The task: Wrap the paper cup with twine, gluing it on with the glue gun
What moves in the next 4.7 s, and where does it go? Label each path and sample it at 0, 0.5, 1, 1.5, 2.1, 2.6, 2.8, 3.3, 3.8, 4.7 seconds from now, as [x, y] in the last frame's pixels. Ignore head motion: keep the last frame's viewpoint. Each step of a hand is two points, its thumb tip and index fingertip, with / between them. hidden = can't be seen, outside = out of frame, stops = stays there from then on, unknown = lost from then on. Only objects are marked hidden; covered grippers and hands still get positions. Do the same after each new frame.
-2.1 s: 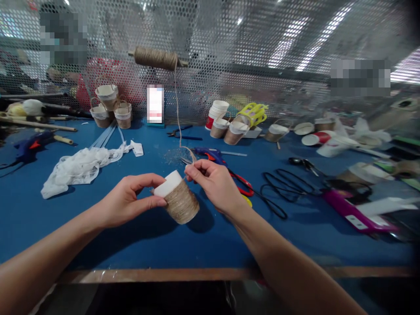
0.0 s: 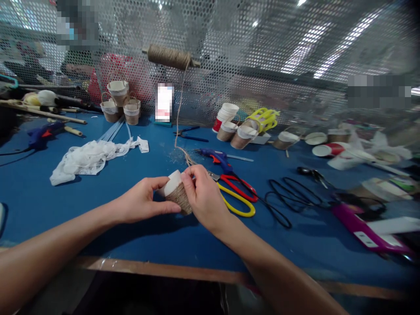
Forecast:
twine-wrapped paper cup: [177, 192] [175, 192] [184, 199] [193, 239] [193, 241] [186, 201] [184, 192] [181, 188] [182, 187] [175, 188]
blue hot glue gun: [219, 157] [219, 157] [219, 157] [219, 157] [219, 157] [219, 157] [220, 157] [219, 157] [231, 152] hidden
strand of jute twine: [177, 145] [173, 148] [171, 154] [194, 143] [170, 147] stops
left hand: [181, 206]/[177, 198] [175, 192]/[167, 198] [178, 200]/[169, 203] [186, 245]/[172, 237] [186, 238]/[174, 231] [182, 198]/[168, 200] [176, 191]/[170, 194] [174, 188]/[168, 192] [173, 187]/[169, 193] [171, 186]/[169, 192]
right hand: [184, 174]/[184, 179] [178, 178]/[179, 183] [181, 170]/[172, 180] [202, 152]/[198, 159] [189, 155]/[183, 150] [222, 162]/[221, 163] [226, 161]/[226, 160] [220, 162]/[224, 162] [222, 163]/[222, 164] unknown

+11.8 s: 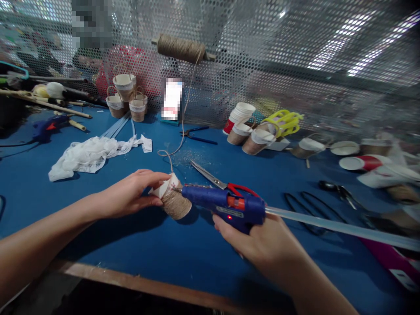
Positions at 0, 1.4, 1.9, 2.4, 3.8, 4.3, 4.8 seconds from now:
twine-wrapped paper cup: [173, 198] [174, 197] [172, 196] [173, 197] [176, 197] [175, 198] [179, 208]
blue hot glue gun: [231, 206] hidden hidden [230, 206] [216, 157] [226, 164] [226, 164]
strand of jute twine: [171, 154] [171, 154] [171, 154] [171, 154] [171, 154] [176, 151] [192, 153]
left hand: [161, 199]/[172, 180] [162, 199]/[172, 180] [164, 198]/[175, 182] [164, 198]/[175, 181] [163, 199]/[175, 181] [165, 198]/[176, 180] [168, 208]/[182, 188]

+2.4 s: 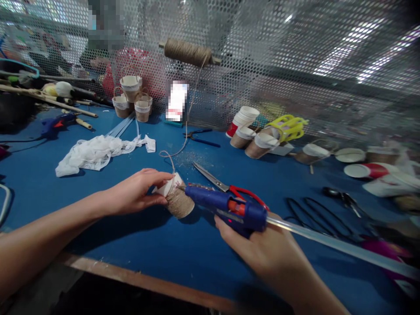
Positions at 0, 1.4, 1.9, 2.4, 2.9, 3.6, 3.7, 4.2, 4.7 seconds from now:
twine-wrapped paper cup: [176, 197] [179, 197] [177, 198] [182, 208] [184, 210] [184, 208] [185, 205] [178, 205] [180, 210]
blue hot glue gun: [232, 208] [219, 159] [230, 166] stops
strand of jute twine: [173, 155] [173, 155] [181, 151] [196, 153] [195, 156] [194, 158] [194, 156] [186, 158] [190, 160]
left hand: [167, 198]/[178, 181] [166, 198]/[178, 181] [168, 197]/[179, 180] [172, 207]/[185, 188] [171, 208]/[184, 189] [170, 206]/[183, 187] [170, 207]/[184, 187] [180, 211]/[176, 208] [180, 214]/[175, 212]
right hand: [225, 217]/[215, 219] [218, 156]/[217, 162] [183, 166]/[184, 169] [201, 175]/[202, 178] [199, 180]/[200, 184] [197, 181]/[197, 191] [198, 178]/[198, 189] [186, 192]/[187, 196] [190, 191]/[191, 197]

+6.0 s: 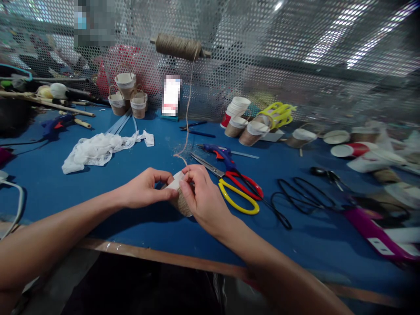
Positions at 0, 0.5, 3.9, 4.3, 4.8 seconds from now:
twine-wrapped paper cup: [181, 194] [183, 181] [178, 179] stops
blue hot glue gun: [222, 153] [221, 152] [228, 179] [227, 176] [228, 171]
left hand: [178, 193]/[174, 197] [176, 182]/[172, 187] [170, 179]/[176, 165] stops
right hand: [183, 181]/[185, 183] [224, 153]/[225, 155] [213, 190]/[219, 204] [212, 186]/[221, 198] [212, 183]/[228, 201]

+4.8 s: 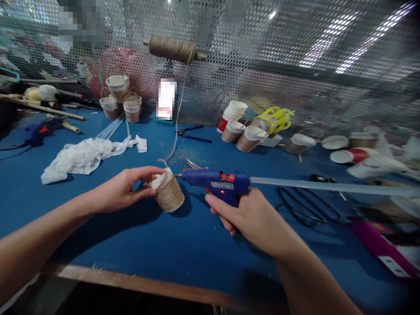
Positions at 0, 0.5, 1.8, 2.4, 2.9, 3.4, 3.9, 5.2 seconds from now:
blue hot glue gun: [222, 184] [221, 184] [221, 189] [213, 197] [216, 192] [220, 187] [215, 182] [219, 161]
strand of jute twine: [173, 152] [173, 152] [173, 152] [173, 152] [173, 152] [173, 152] [173, 152] [165, 143]
right hand: [205, 196]/[223, 218] [204, 196]/[220, 219] [202, 199]/[216, 219] [198, 210]/[206, 222] unknown

